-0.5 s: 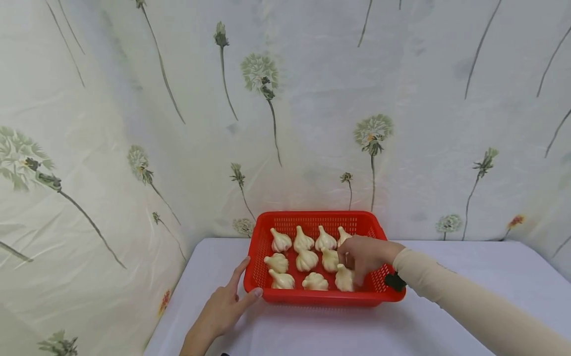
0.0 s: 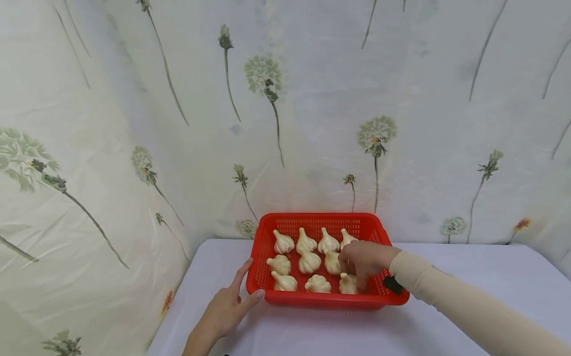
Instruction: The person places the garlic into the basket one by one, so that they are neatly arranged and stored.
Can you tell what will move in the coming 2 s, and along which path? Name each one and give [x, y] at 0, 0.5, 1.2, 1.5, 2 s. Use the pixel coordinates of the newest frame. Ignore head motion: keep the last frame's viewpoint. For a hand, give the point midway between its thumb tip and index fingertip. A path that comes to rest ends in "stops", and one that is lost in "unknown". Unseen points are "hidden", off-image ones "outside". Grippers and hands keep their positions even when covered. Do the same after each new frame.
right hand: [358, 280] [354, 280] [353, 280] [351, 279] [363, 267]

